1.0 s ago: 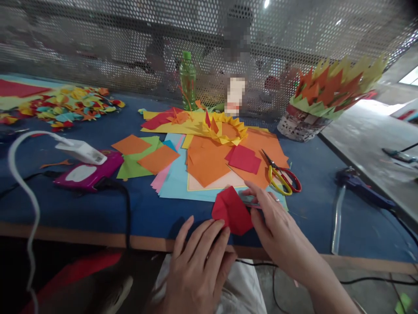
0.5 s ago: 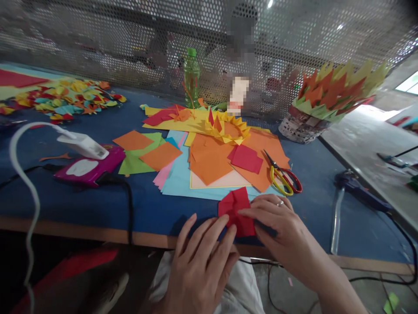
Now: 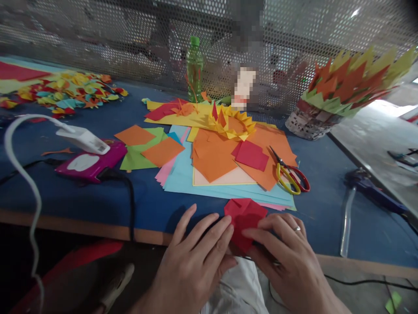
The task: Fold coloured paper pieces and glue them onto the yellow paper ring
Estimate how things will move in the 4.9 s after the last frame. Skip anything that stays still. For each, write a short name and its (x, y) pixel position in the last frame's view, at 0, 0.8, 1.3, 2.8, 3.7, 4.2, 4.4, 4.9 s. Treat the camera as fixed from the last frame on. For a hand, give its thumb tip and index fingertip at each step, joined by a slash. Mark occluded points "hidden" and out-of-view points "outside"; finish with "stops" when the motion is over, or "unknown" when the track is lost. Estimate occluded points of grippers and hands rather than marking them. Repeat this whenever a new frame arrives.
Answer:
folded red paper piece: (244, 222) (240, 215) (241, 214) (244, 216) (238, 222) (241, 214) (240, 213) (241, 209)
left hand: (232, 253)/(237, 230) (230, 261)/(232, 238) (234, 263)/(237, 235) (229, 252)/(236, 237) (225, 239)/(241, 231) (232, 229)/(245, 227) (228, 229)/(244, 225) (236, 217)/(240, 225)
right hand: (251, 240)/(244, 234) (245, 227)/(250, 235) (245, 227)/(250, 234) (263, 207)/(258, 196) (271, 242)/(262, 230) (267, 236)/(251, 228) (264, 235)/(247, 229) (264, 242)/(253, 236)

